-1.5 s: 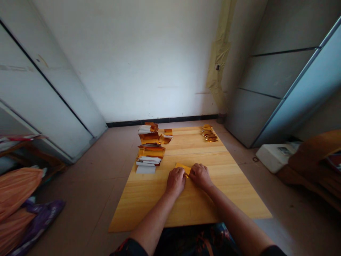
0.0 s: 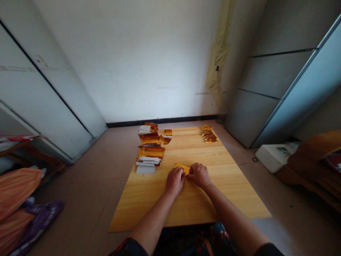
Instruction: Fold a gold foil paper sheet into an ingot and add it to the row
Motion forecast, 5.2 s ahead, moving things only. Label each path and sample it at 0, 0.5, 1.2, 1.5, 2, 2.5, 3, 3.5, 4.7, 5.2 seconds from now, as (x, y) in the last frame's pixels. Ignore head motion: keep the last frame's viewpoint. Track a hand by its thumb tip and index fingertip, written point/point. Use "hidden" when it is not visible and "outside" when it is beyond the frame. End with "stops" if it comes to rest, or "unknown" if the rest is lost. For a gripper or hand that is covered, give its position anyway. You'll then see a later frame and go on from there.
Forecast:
right hand: (189, 174)/(191, 174) (192, 173)/(190, 174) (186, 178)/(185, 178) (186, 177)/(185, 178) (186, 179)/(185, 177) (185, 177)/(185, 177) (187, 176)/(184, 176) (186, 172)/(187, 175) (186, 171)/(187, 172) (189, 170)/(187, 170)

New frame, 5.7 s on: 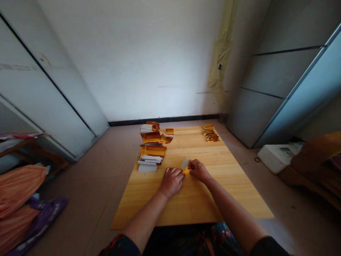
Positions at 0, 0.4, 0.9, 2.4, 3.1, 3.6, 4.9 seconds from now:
left hand: (182, 178)/(186, 177) (183, 170)/(182, 173) (182, 171)/(183, 174) (186, 175)/(186, 177) (184, 179)/(188, 178) stops
right hand: (193, 171)/(189, 169) (191, 172)/(189, 175) (189, 179)/(189, 179) (194, 176)/(193, 177) (194, 173)/(195, 175) (193, 171)/(194, 171) (196, 170)/(196, 169)

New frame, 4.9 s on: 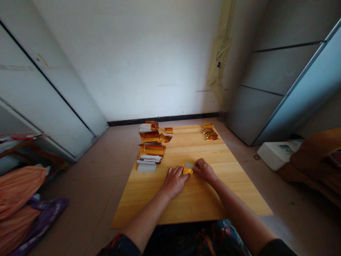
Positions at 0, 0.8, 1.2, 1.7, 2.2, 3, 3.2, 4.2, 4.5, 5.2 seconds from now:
left hand: (185, 179)/(190, 175) (182, 173)/(183, 173) (180, 176)/(182, 176) (181, 178)/(185, 168) (182, 179)/(185, 172) (183, 178)/(185, 169) (182, 178)/(184, 172) (183, 175)/(183, 173) (182, 175)/(183, 169) (178, 176)/(182, 167)
right hand: (195, 169)/(196, 167) (189, 180)/(189, 182) (188, 181)/(186, 178) (185, 177)/(184, 180) (185, 176)/(185, 178) (186, 174)/(186, 175) (186, 175)/(186, 175) (188, 175)/(185, 173) (188, 175)/(184, 173) (184, 178)/(183, 178)

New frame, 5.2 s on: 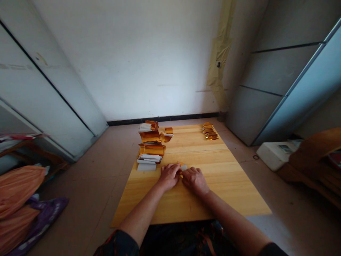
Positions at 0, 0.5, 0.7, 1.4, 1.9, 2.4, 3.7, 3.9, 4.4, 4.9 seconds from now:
left hand: (178, 176)/(182, 167) (180, 174)/(181, 170) (179, 174)/(181, 172) (181, 174)/(184, 173) (181, 171)/(183, 168) (182, 169)/(184, 168) (178, 168)/(181, 164) (177, 168)/(182, 160) (177, 168)/(182, 159) (176, 170)/(183, 165)
right hand: (184, 178)/(183, 177) (186, 177)/(186, 179) (185, 179)/(187, 181) (190, 170)/(190, 173) (189, 174)/(190, 173) (192, 170)/(192, 173) (194, 167)/(195, 168) (194, 166)/(195, 168) stops

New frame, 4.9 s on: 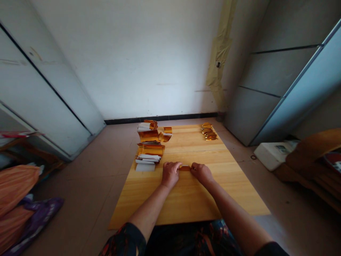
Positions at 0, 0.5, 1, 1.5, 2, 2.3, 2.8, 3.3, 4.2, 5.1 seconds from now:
left hand: (175, 170)/(182, 165) (175, 170)/(181, 168) (179, 168)/(181, 167) (179, 168)/(182, 167) (178, 169)/(181, 168) (178, 168)/(180, 167) (179, 169)/(184, 169) (180, 170)/(184, 172) (184, 171)/(188, 171) (186, 169)/(185, 170)

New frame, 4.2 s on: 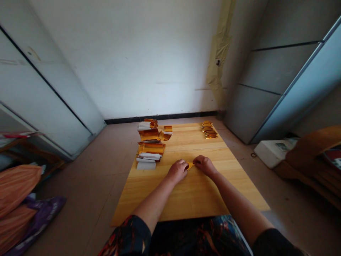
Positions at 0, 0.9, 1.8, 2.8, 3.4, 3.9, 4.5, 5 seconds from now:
gold foil paper sheet: (190, 165) (188, 164) (187, 165) (186, 165) (183, 168) stops
left hand: (184, 169)/(189, 169) (187, 167)/(186, 168) (185, 166)/(186, 168) (184, 174)/(189, 170) (178, 180)/(182, 175) stops
right hand: (196, 163)/(193, 164) (191, 165)/(189, 164) (189, 165)/(192, 169) (190, 164)/(188, 167) (186, 169)/(188, 167) (182, 172)/(186, 166) (194, 167)/(194, 164) (189, 166)/(186, 165)

